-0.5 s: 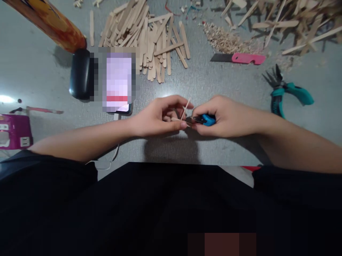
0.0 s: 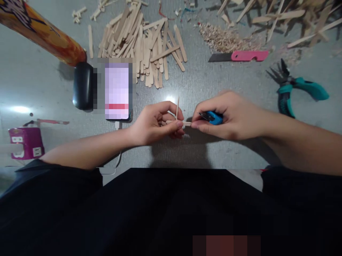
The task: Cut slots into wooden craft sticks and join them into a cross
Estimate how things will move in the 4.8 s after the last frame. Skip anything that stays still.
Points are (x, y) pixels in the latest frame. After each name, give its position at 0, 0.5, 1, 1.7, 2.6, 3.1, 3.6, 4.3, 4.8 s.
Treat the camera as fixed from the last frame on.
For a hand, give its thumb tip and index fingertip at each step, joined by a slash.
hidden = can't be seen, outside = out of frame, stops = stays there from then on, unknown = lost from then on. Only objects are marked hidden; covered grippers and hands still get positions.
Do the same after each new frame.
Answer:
blue utility knife: (214, 117) (223, 113) (216, 87) (213, 103) (192, 101) (194, 100) (239, 45) (195, 100) (202, 92)
slotted wooden craft stick: (177, 111) (176, 112) (162, 106) (174, 121) (170, 93) (171, 96) (171, 97) (169, 93) (176, 106)
slotted wooden craft stick: (183, 124) (191, 124) (193, 102) (186, 94) stops
left hand: (189, 125)/(180, 122) (188, 123)/(177, 122) (179, 113)/(166, 109) (181, 139)/(177, 98) (173, 99)/(172, 116) (173, 101)/(173, 116) (174, 103)/(172, 120) (173, 97)/(174, 112) (169, 103)/(169, 112)
right hand: (189, 130)/(206, 133) (200, 127)/(212, 128) (194, 98)/(210, 96) (180, 115)/(196, 118) (180, 113)/(192, 102) (183, 108)/(197, 100) (189, 80)/(195, 82) (183, 110)/(196, 102) (188, 104)/(204, 99)

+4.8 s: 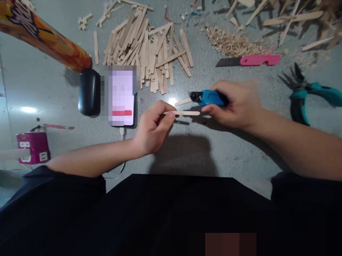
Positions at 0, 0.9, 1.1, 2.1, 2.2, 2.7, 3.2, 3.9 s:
blue utility knife: (211, 98) (216, 95) (216, 96) (206, 126) (207, 127) (206, 132) (207, 133) (210, 141)
slotted wooden craft stick: (182, 113) (187, 116) (188, 116) (182, 105) (183, 106) (188, 109) (191, 108) (192, 110)
left hand: (176, 110)/(175, 119) (181, 119)/(181, 122) (182, 121)/(181, 124) (181, 111)/(174, 117) (182, 113)/(176, 119) (184, 118)/(180, 119) (192, 116)/(180, 117) (194, 117)/(182, 118)
right hand: (196, 111)/(212, 105) (193, 112)/(203, 117) (192, 112)/(204, 116) (187, 121)/(187, 123) (188, 120)/(185, 120) (186, 116)/(188, 122) (189, 114)/(189, 119) (185, 120)/(191, 125)

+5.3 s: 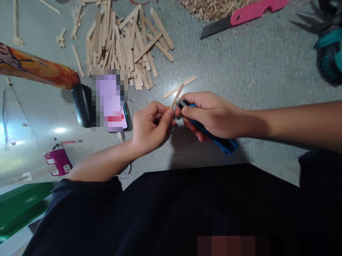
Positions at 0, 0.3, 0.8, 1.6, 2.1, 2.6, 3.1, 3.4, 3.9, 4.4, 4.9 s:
blue utility knife: (206, 130) (207, 128) (204, 126) (204, 131) (206, 128) (206, 127) (202, 120) (200, 118) (205, 124) (202, 127) (196, 137)
slotted wooden craft stick: (175, 100) (175, 98) (175, 97) (177, 99) (177, 100) (177, 100) (175, 108) (174, 115) (175, 125) (179, 127) (179, 133)
left hand: (177, 113)/(173, 117) (177, 109)/(172, 118) (175, 106)/(172, 116) (177, 108)/(171, 118) (176, 113)/(174, 115) (177, 107)/(173, 116) (169, 114)/(171, 123) (172, 122)/(173, 130) (176, 136)/(168, 135) (179, 134)/(169, 138) (179, 137)/(170, 140)
right hand: (176, 115)/(183, 118) (175, 116)/(184, 119) (176, 112)/(182, 115) (175, 120)/(184, 124) (175, 114)/(183, 118) (175, 115)/(185, 119) (182, 115)/(177, 121) (182, 123)/(185, 127) (191, 128)/(184, 134) (190, 132)/(183, 137) (186, 140)/(183, 148)

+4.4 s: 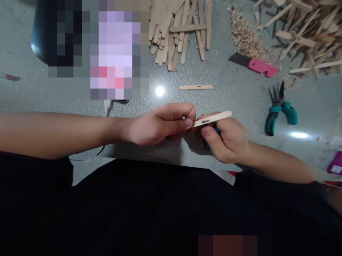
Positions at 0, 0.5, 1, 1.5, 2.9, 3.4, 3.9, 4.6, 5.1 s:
blue utility knife: (216, 130) (216, 136) (220, 133) (221, 128) (211, 137) (210, 139) (213, 134) (214, 128) (217, 123)
slotted wooden craft stick: (206, 122) (207, 127) (209, 122) (208, 118) (197, 105) (195, 107) (199, 105) (202, 102) (205, 113)
left hand: (207, 128)/(184, 128) (211, 130)/(185, 131) (215, 125)/(186, 128) (202, 125)/(190, 129) (188, 115)/(181, 121) (179, 118)/(179, 118) (192, 109)/(182, 124) (205, 109)/(188, 123) (216, 117)/(187, 128)
right hand: (200, 130)/(192, 132) (202, 136)/(196, 142) (202, 133)/(192, 133) (204, 127)/(193, 128) (195, 118)/(190, 125) (191, 117)/(192, 124) (194, 117)/(195, 124) (200, 116)/(197, 125) (202, 124)/(194, 130)

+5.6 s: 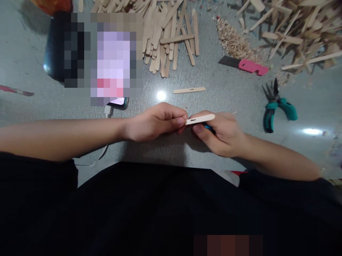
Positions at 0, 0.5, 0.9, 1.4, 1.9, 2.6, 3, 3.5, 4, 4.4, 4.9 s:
blue utility knife: (208, 128) (206, 131) (208, 135) hidden hidden (203, 109) (206, 115) (202, 141) (205, 138) (206, 142) (206, 144)
slotted wooden craft stick: (194, 120) (194, 126) (194, 130) (196, 127) (198, 136) (188, 106) (191, 110) (189, 112) (185, 111) (182, 111) (180, 113)
left hand: (204, 125)/(176, 134) (194, 128)/(174, 138) (192, 130)/(175, 140) (191, 128)/(176, 138) (189, 135)/(176, 144) (179, 109)/(175, 122) (192, 119)/(174, 125) (200, 124)/(183, 137) (188, 119)/(173, 136) (184, 121)/(173, 131) (182, 122)/(167, 130)
right hand: (194, 128)/(185, 133) (190, 135)/(188, 138) (192, 136)/(187, 139) (194, 132)/(188, 134) (195, 142)/(190, 145) (193, 108)/(194, 104) (194, 120)/(190, 115) (188, 121)/(189, 131) (185, 116)/(185, 122) (184, 116)/(183, 124) (184, 120)/(186, 128)

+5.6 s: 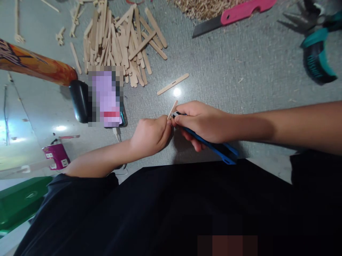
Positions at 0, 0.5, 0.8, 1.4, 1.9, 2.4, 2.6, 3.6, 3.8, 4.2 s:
blue utility knife: (207, 141) (202, 133) (203, 135) (208, 139) (211, 132) (209, 133) (210, 132) (191, 95) (205, 100) (205, 100)
slotted wooden craft stick: (172, 112) (170, 110) (171, 110) (171, 112) (168, 110) (170, 111) (169, 111) (164, 103) (162, 100) (145, 96)
left hand: (174, 122)/(167, 132) (172, 118)/(168, 129) (172, 120)/(166, 129) (173, 121)/(166, 131) (171, 117)/(170, 132) (172, 117)/(168, 131) (173, 116)/(171, 132) (167, 111)/(175, 120) (165, 109)/(172, 120) (151, 102)/(157, 119)
right hand: (166, 124)/(180, 129) (176, 114)/(180, 123) (175, 115)/(179, 125) (171, 123)/(179, 127) (167, 120)/(184, 127) (166, 121)/(184, 129) (168, 123)/(181, 130) (178, 101)/(190, 93) (178, 77)/(181, 75) (183, 82)/(187, 82)

